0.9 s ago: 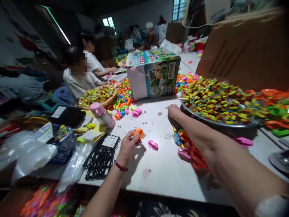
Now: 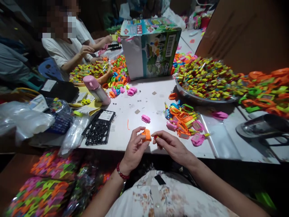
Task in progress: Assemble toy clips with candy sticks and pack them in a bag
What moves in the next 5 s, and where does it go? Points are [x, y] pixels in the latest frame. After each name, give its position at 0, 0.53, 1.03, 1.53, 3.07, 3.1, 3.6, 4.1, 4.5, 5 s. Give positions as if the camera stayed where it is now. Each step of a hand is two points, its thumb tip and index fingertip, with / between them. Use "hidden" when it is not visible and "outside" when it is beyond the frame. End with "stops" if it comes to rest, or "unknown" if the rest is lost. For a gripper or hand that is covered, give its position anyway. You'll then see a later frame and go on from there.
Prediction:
pink toy clip: [146, 119] [146, 119] [146, 119] [146, 119] [146, 118] [146, 118] [144, 123] [142, 134] [144, 140] [147, 138]
yellow candy stick: hidden hidden hidden hidden hidden hidden [194, 74] [153, 126] [151, 135] [154, 134]
left hand: [148, 142]/[151, 141] [150, 144]/[152, 143] [149, 144]/[152, 141] [148, 142]/[151, 142] [145, 118]/[147, 116] [145, 118]/[146, 118] [146, 120]/[146, 122] [139, 130]/[144, 134] [145, 134]/[148, 137] [148, 131]/[149, 139]
right hand: [156, 138]/[152, 136] [157, 140]/[151, 139] [154, 142]/[152, 140] [152, 140]/[151, 140] [192, 87]/[192, 87] [191, 85]/[192, 86] [190, 78]/[192, 77] [153, 129]/[148, 123] [151, 136]/[146, 135] [152, 138]/[150, 135]

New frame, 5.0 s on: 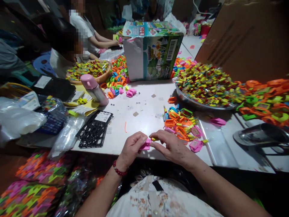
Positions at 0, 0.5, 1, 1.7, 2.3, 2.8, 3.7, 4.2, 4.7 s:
pink toy clip: [146, 144] [150, 141] [154, 140] [153, 142] hidden hidden hidden hidden hidden
orange toy clip: [172, 100] [172, 100] [172, 100] [172, 100] [171, 98] [166, 94] [156, 117] [152, 130] [154, 134]
yellow candy stick: hidden hidden hidden hidden hidden hidden [178, 110] [162, 128] [164, 132]
left hand: [147, 137]/[147, 144] [150, 135]/[150, 142] [153, 136]/[148, 145] [155, 137]/[151, 145] [167, 102]/[171, 102] [165, 97]/[164, 100] [151, 115]/[154, 116] [146, 125]/[147, 133] [148, 127]/[148, 135]
right hand: [151, 144]/[149, 140] [153, 143]/[152, 137] [155, 144]/[153, 138] [154, 145]/[161, 150] [189, 121]/[186, 116] [196, 90]/[195, 89] [177, 111]/[174, 110] [161, 129]/[154, 126] [159, 136]/[158, 136]

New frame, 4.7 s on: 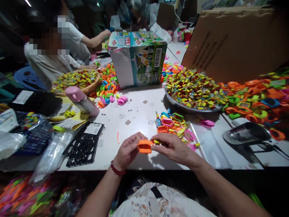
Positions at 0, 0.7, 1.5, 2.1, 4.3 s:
orange toy clip: [145, 146] [149, 134] [150, 141] [152, 143] hidden
yellow candy stick: [156, 142] [158, 136] [156, 139] [155, 145] hidden
left hand: [139, 139]/[141, 147] [145, 130]/[148, 136] [151, 133]/[145, 143] [152, 135]/[144, 144] [120, 91]/[116, 92]
right hand: [151, 148]/[150, 147] [156, 138]/[155, 141] [154, 144]/[153, 142] [153, 149]/[158, 151] [182, 92]/[177, 90]

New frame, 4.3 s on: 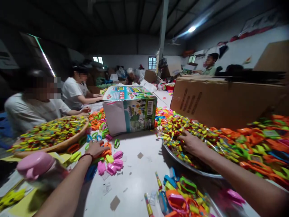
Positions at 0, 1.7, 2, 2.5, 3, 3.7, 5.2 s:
handful of yellow candy sticks: [182, 135] [143, 182] [148, 187] stops
bunch of colorful toy clips: [100, 151] [90, 184] stops
right hand: [184, 144]/[177, 139] [137, 200]/[143, 187] outside unknown

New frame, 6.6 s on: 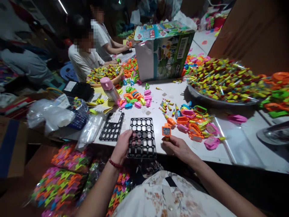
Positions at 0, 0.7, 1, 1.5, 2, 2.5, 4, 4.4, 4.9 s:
orange toy clip: hidden [168, 125] [160, 122] [144, 118] [138, 121] [136, 121] [141, 121] [137, 119] [138, 121]
yellow candy stick: hidden [166, 133] hidden hidden hidden [138, 128] hidden hidden hidden
black plastic grid tray: [142, 138] [151, 147] [152, 146] [155, 149] [154, 141] [154, 141] [159, 139] stops
orange toy clip with candy stick: [171, 122] [171, 122] [171, 122] [171, 122] [171, 122] [168, 122] [146, 119] [143, 116] [143, 119]
pink toy clip with candy stick: hidden hidden hidden hidden [187, 113] [187, 113] [187, 113] [186, 111] [170, 110]
left hand: [134, 129]/[134, 134] [143, 139]/[138, 140] [148, 141]/[149, 138] [152, 140]/[152, 139] [151, 140]/[152, 138] [140, 131]/[139, 129] [143, 127]/[144, 128] [144, 126]/[142, 124] [145, 127]/[144, 125]

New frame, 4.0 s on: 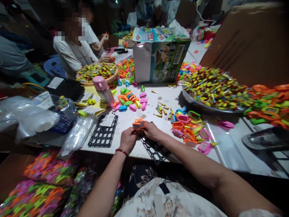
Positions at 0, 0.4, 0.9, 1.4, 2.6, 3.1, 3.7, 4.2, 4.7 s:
pink toy clip with candy stick: [183, 119] [182, 117] [166, 115] [148, 119] [143, 120] [144, 119] [142, 121] hidden hidden
orange toy clip with candy stick: hidden hidden hidden [180, 118] [185, 118] [150, 117] [148, 120] [143, 119] [147, 117]
left hand: [138, 132]/[139, 133] [139, 131]/[137, 129] [140, 132]/[139, 130] [140, 132]/[140, 130] [137, 131]/[134, 126] [144, 125]/[146, 114] [143, 126]/[144, 116] [144, 125]/[147, 114] [146, 122]/[146, 108]
right hand: [142, 130]/[137, 130] [168, 124]/[164, 120] [167, 125]/[167, 125] [143, 126]/[144, 128] [185, 125]/[184, 127] [147, 125]/[143, 124] [149, 126]/[144, 125] [145, 124]/[142, 124] [203, 126]/[198, 124]

